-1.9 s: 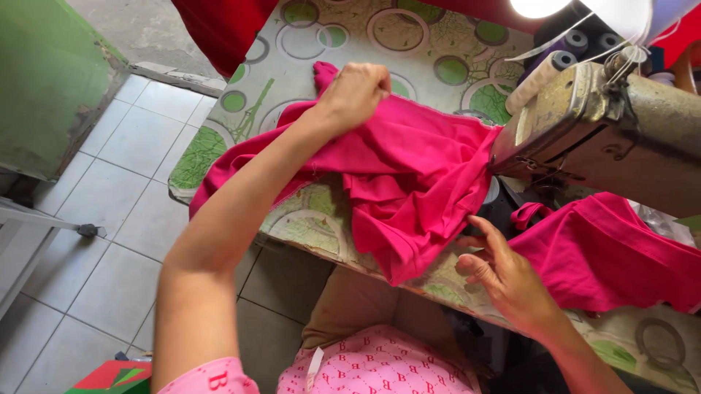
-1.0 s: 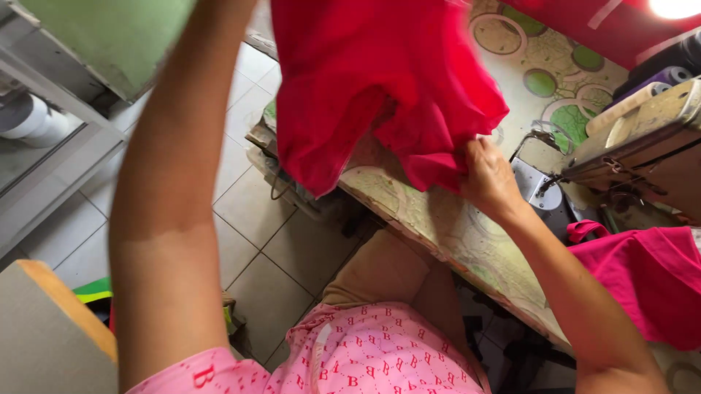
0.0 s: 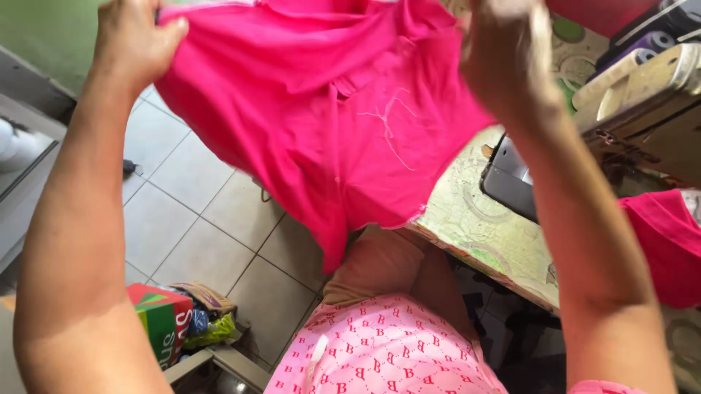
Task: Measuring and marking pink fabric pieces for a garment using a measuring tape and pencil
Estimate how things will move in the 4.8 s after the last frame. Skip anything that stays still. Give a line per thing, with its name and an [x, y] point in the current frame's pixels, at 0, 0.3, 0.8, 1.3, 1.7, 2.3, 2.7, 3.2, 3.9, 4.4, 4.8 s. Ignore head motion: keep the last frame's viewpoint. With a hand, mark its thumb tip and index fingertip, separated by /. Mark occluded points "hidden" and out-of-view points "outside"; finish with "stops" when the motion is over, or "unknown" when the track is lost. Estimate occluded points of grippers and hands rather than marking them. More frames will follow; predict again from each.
pink collared polo shirt: [334, 109] [326, 100] [349, 130] [388, 110] [386, 113] [388, 112] [371, 107] stops
pink measuring tape: hidden hidden hidden hidden hidden hidden hidden hidden [548, 248] [456, 225] [514, 270]
left hand: [187, 34]/[170, 39] [196, 37]/[187, 47] [187, 146]/[184, 156] [390, 95]/[399, 80] [444, 86]/[430, 64] [441, 71]/[439, 66] [457, 78]/[471, 56] [501, 168]/[513, 127] [506, 223]/[493, 244] [379, 112]/[374, 123] [488, 218]/[482, 214]
right hand: [467, 47]/outside [407, 170]/[391, 137] [476, 209]/[471, 179] [471, 224]/[474, 208] [477, 222]/[480, 218] [473, 222]/[497, 193] [477, 246]/[482, 239] [473, 334]/[478, 316] [617, 263]/[602, 257] [642, 351]/[639, 335] [481, 239]/[495, 194]

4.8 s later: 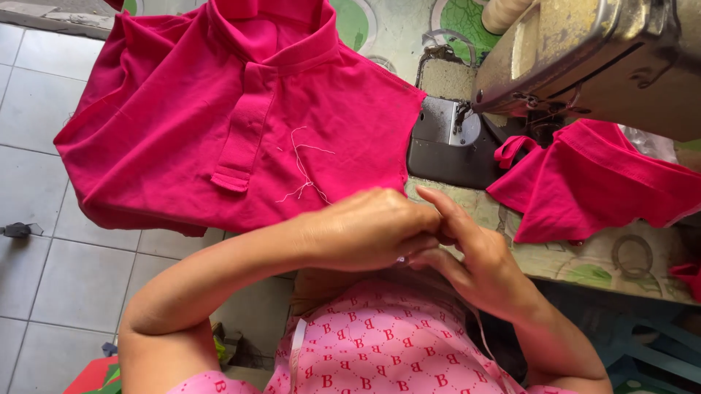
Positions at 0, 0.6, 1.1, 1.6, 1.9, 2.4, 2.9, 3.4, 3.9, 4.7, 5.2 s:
pink measuring tape: [466, 298] [465, 232] [453, 222] [439, 217] [438, 213] [440, 211] [462, 190] [461, 183] [448, 209] [436, 206] [434, 212]
green pencil: hidden hidden hidden hidden hidden hidden hidden [575, 120] [438, 129] [431, 113] [438, 138]
left hand: [423, 243]/[416, 236] [407, 126]/[411, 93] [404, 172]/[409, 125] [402, 170]/[401, 137] [401, 168]/[397, 130] [397, 170]/[400, 123] [403, 163]/[403, 124] stops
right hand: [423, 260]/[425, 200] [452, 156]/[447, 153] [435, 131]/[429, 125] [419, 128]/[413, 129] [420, 127]/[415, 127] [420, 127]/[415, 125] [506, 153]/[510, 144] [532, 147]/[552, 157] [411, 125]/[415, 117] [407, 112]/[409, 108] [423, 130]/[411, 121]

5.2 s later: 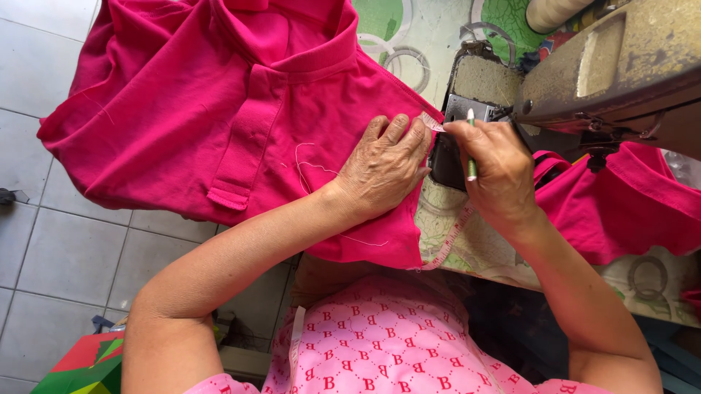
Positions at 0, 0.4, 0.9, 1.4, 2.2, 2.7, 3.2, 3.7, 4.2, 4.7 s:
green pencil: [471, 148] [474, 161] [454, 156] [464, 163] [465, 125] [468, 164] [449, 181] [449, 181] [478, 164] [454, 151]
left hand: [428, 168]/[430, 129] [408, 181]/[410, 160] [419, 174]/[425, 145] [425, 173]/[428, 142] [413, 170]/[426, 140] [412, 177]/[419, 151] [406, 199]/[416, 180] [415, 195]/[418, 168] [409, 196]/[418, 168] [405, 195]/[417, 163]
right hand: [455, 137]/[444, 126] [466, 144]/[456, 136] [449, 148]/[443, 139] [448, 145]/[442, 124] [428, 125]/[433, 121] [454, 149]/[446, 141] [441, 174]/[431, 165] [440, 169]/[431, 163] [445, 155]/[438, 143] [424, 151]/[424, 147]

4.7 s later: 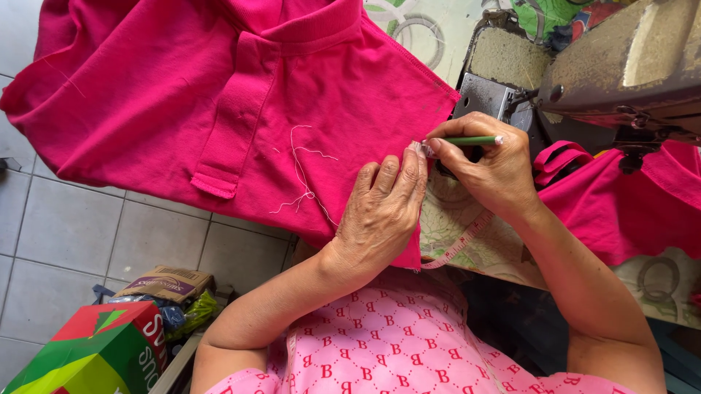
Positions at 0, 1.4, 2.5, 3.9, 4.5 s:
pink measuring tape: [469, 232] [451, 254] [455, 249] [450, 263] [446, 266]
green pencil: [466, 141] [451, 182] [484, 203] [468, 219] [449, 227]
left hand: [407, 189]/[422, 155] [429, 234]/[418, 195] [434, 231]/[414, 190] [423, 258]/[410, 223] [425, 270]/[413, 230]
right hand: [432, 140]/[431, 135] [447, 193]/[435, 185] [450, 182]/[441, 164] [452, 204]/[438, 198] [442, 230]/[430, 222]

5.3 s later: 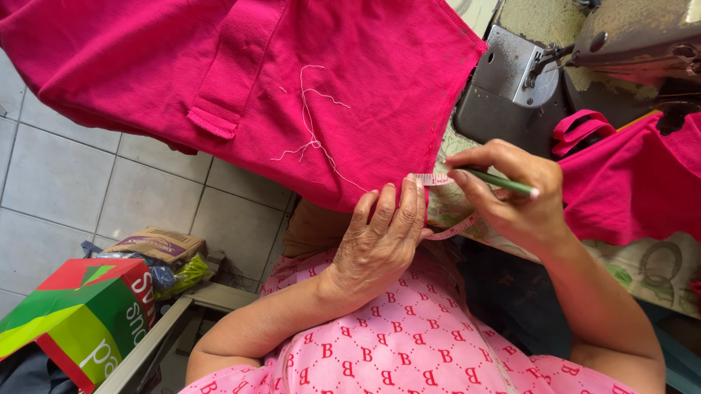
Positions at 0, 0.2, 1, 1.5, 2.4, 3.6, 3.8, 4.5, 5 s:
pink collared polo shirt: [252, 71] [252, 71] [252, 71] [252, 71] [252, 71] [252, 71] [252, 71] [252, 71] [252, 47]
pink measuring tape: [464, 223] [469, 226] [472, 226] [474, 227] [469, 239] [480, 233] [477, 236] [478, 237] [509, 258]
green pencil: [495, 180] [473, 165] [494, 175] [504, 189] [465, 191] [512, 196] [491, 180] [491, 181] [546, 202]
left hand: [430, 226]/[421, 190] [427, 225]/[421, 188] [424, 223]/[421, 191] [406, 149]/[418, 86] [418, 204]/[424, 188] [441, 237]/[439, 204] [440, 235]/[438, 203] [434, 237]/[440, 206] outside
right hand: [453, 175]/[449, 162] [433, 169]/[435, 165] [449, 164]/[440, 158] [486, 167]/[471, 162] [458, 198]/[444, 187] [469, 187]/[464, 172] [452, 181]/[449, 177] [450, 183]/[445, 174] [517, 180]/[514, 160]

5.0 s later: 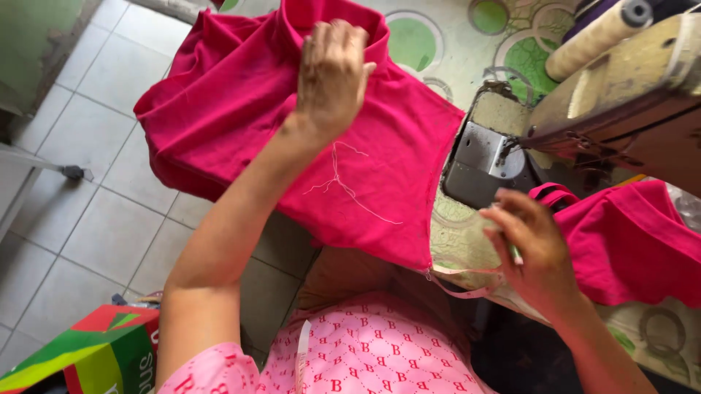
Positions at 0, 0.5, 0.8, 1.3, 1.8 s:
pink collared polo shirt: [296, 131] [305, 153] [297, 166] [263, 225] [185, 282]
green pencil: [512, 243] [509, 191] [508, 164] [514, 229] [514, 229]
left hand: [376, 69]/[361, 44] [376, 84]/[343, 72] [348, 70]/[350, 52] [274, 252]/[280, 179] [107, 357]/[126, 269]
right hand: [491, 228]/[487, 212] [529, 181]/[528, 161] [504, 195]/[519, 174] [342, 246]/[321, 231] [252, 257]/[243, 234]

